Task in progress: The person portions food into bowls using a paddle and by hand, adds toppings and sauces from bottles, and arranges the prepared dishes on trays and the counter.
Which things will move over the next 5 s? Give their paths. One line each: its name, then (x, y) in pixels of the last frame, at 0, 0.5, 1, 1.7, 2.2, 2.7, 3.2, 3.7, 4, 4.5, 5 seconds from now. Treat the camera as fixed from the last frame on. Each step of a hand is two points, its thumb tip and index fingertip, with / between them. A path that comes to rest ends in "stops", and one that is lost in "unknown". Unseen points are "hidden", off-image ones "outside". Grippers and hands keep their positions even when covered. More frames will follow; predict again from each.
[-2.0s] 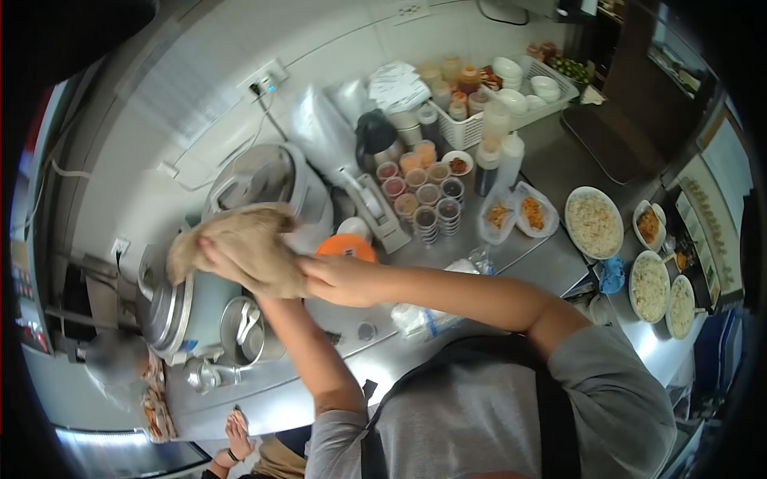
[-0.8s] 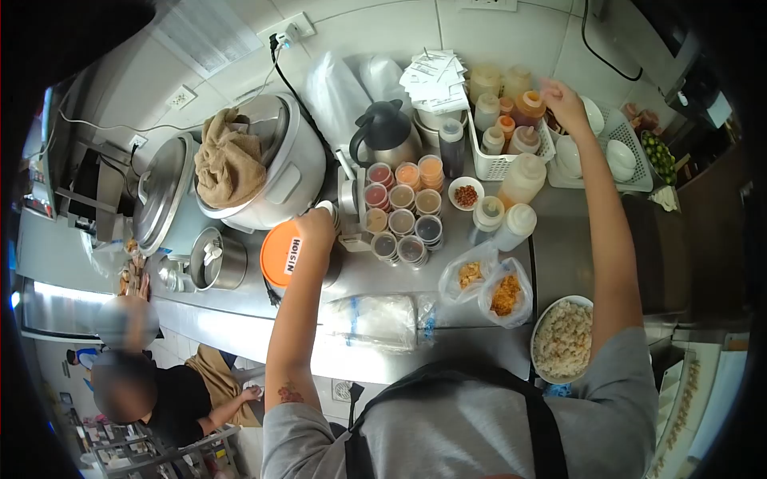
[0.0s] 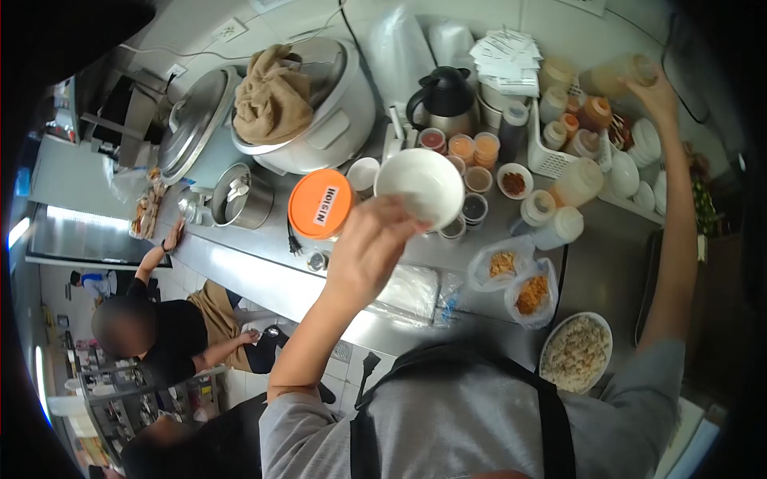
small white sauce dish: (419, 189) (604, 279) (601, 251) (596, 246) (603, 252) (595, 242) stops
squeeze bottle of brown sauce: (617, 77) (673, 281) (661, 291) (661, 286) (660, 277) (660, 278) (660, 273) (640, 266) (642, 285) (642, 266) (650, 268)
hoisin tub with orange lid: (322, 206) (322, 206) (322, 206) (322, 206) (322, 206) (322, 206) (322, 206) (324, 205) (308, 193) (300, 193) (300, 193)
left hand: (407, 231)/(418, 214) (591, 297)/(599, 294) (595, 266)/(595, 261) (597, 251)/(595, 246) (596, 268)/(600, 254) (592, 264)/(590, 255) (570, 327)/(561, 311) (339, 235)/(330, 209) (320, 215)/(313, 193) (334, 258)/(319, 244) (348, 276)/(339, 264)
right hand: (622, 76)/(644, 62) (675, 266)/(699, 251) (650, 284)/(676, 282) (646, 282)/(671, 282) (643, 270)/(670, 274) (641, 272)/(669, 277) (642, 267)/(669, 272) (637, 284)/(651, 247) (638, 293)/(641, 255) (639, 253)/(632, 239) (644, 250)/(638, 244)

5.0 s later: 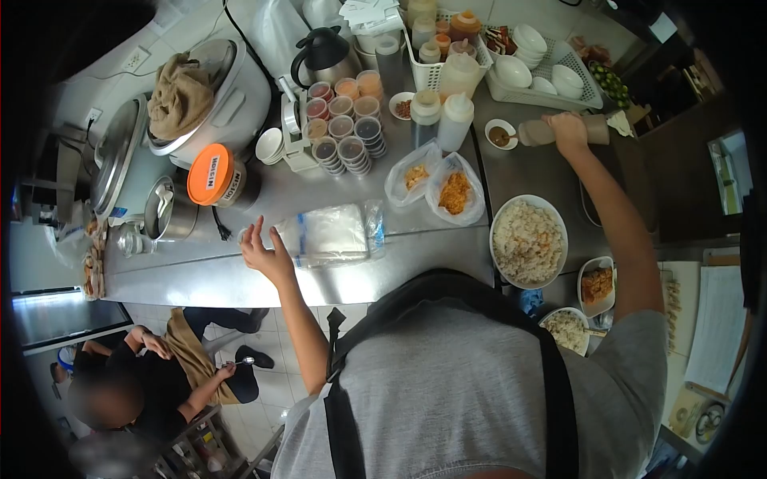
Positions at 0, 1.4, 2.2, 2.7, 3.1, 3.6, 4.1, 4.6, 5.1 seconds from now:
squeeze bottle of brown sauce: (563, 131) outside (454, 8) stops
small clear plastic sauce cup: (247, 238) (247, 238) (247, 238) (247, 238) (247, 238) (248, 229) (259, 214) (286, 200) (290, 203)
left hand: (273, 229)/(261, 219) (244, 265)/(236, 258) (237, 231)/(245, 228) (242, 269)/(237, 266) (221, 272)/(225, 273) (251, 237)/(239, 227) (258, 218)/(253, 214) (284, 200)/(279, 194) (273, 168)/(277, 171)
right hand: (553, 123)/(546, 120) (453, 5)/outside outside (379, 5)/outside outside outside (268, 212)/(268, 189) (290, 151)/(306, 143) (289, 162)/(307, 143)

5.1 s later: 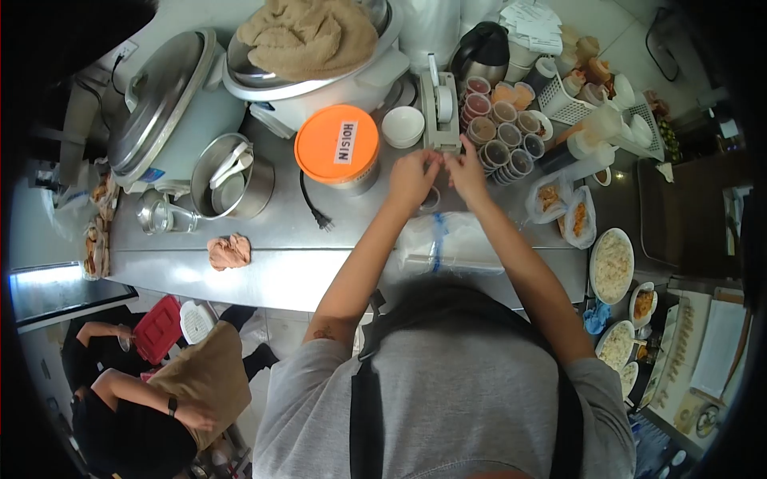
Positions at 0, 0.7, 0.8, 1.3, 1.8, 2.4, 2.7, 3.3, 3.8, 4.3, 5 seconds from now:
left hand: (440, 159)/(436, 162) (496, 239)/(486, 195) (530, 269)/(519, 217) (547, 274)/(519, 240) (504, 239)/(464, 214) (505, 231)/(504, 211) (592, 294)/(594, 266) (570, 272)/(556, 222) unknown
right hand: (444, 155)/(458, 138) (495, 255)/(492, 226) (509, 257)/(522, 226) (561, 280)/(593, 250) (559, 293)/(559, 266) (556, 303)/(554, 287) (568, 316)/(561, 306) (563, 316)/(556, 299) (565, 317)/(563, 302) (554, 307)/(548, 297) (593, 337)/(590, 337)

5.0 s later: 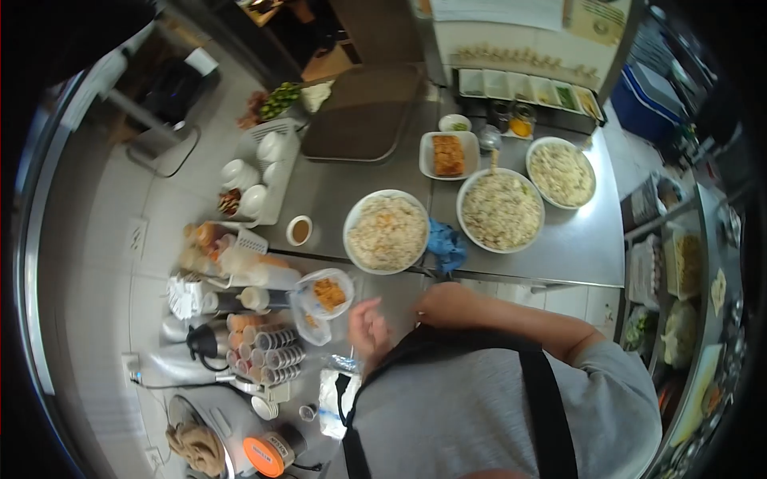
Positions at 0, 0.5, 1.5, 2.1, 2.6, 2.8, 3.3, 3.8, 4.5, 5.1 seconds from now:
left hand: (370, 314)/(381, 304) (530, 245)/(535, 246) (521, 230)/(526, 234) (533, 245)/(536, 250) (552, 285)/(555, 288) (566, 322)/(567, 326) (540, 359)/(539, 356) (594, 412)/(590, 406) (612, 387)/(608, 382) (638, 363)/(634, 363)
right hand: (426, 318)/(429, 317) (527, 278)/(526, 275) (517, 259)/(521, 271) (524, 270)/(524, 278) (535, 306)/(533, 310) (546, 342)/(546, 340) outside (596, 476)/(597, 473) unknown

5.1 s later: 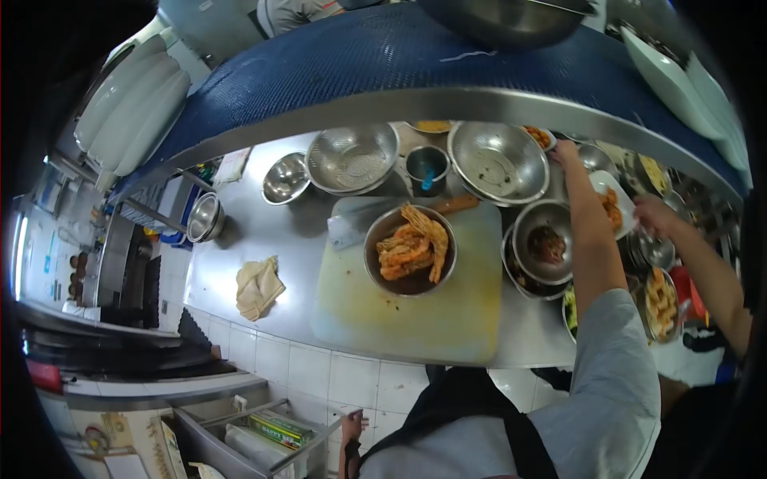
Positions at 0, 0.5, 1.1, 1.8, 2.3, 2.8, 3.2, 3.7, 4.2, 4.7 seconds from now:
square white dish of sweet and sour meat: (538, 138) (535, 124) (530, 103) outside outside outside outside stops
left hand: (360, 411)/(363, 409) (410, 427)/(410, 425) (397, 415)/(399, 410) outside outside outside outside outside stops
right hand: (552, 136)/(549, 144) (558, 126)/(557, 133) (569, 89)/(571, 85) outside outside outside outside outside/(189, 478) outside/(190, 478) (185, 472)/(188, 473)

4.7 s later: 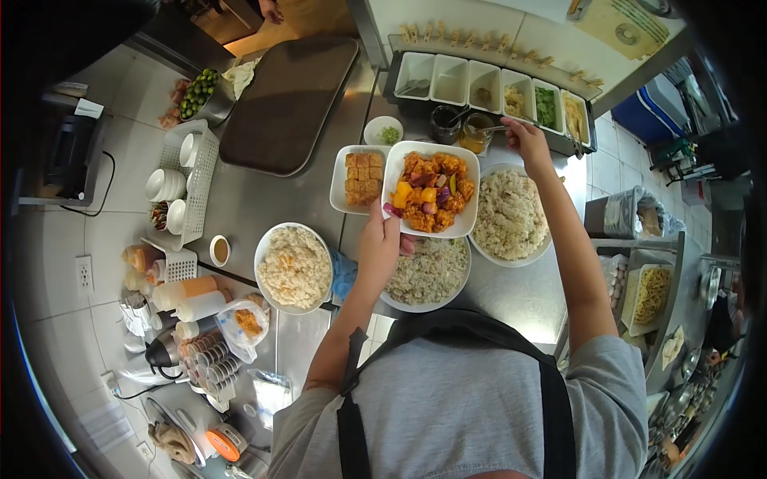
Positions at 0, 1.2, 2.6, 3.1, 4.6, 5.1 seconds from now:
square white dish of sweet and sour meat: (431, 189) (430, 188) (324, 214) (322, 227) (289, 304) (311, 283)
metal spoon: (485, 129) (502, 118) (436, 67) (436, 74) (460, 55) (459, 62)
left hand: (393, 217)/(395, 199) (389, 217)/(389, 195) (293, 259)/(294, 236) (304, 278)/(294, 256) (281, 352)/(283, 337) (296, 334)/(294, 314)
right hand: (511, 124)/(501, 122) (534, 130)/(524, 128) (461, 58)/(456, 60) (447, 65)/(446, 63) (497, 45)/(481, 48) (486, 47)/(475, 51)

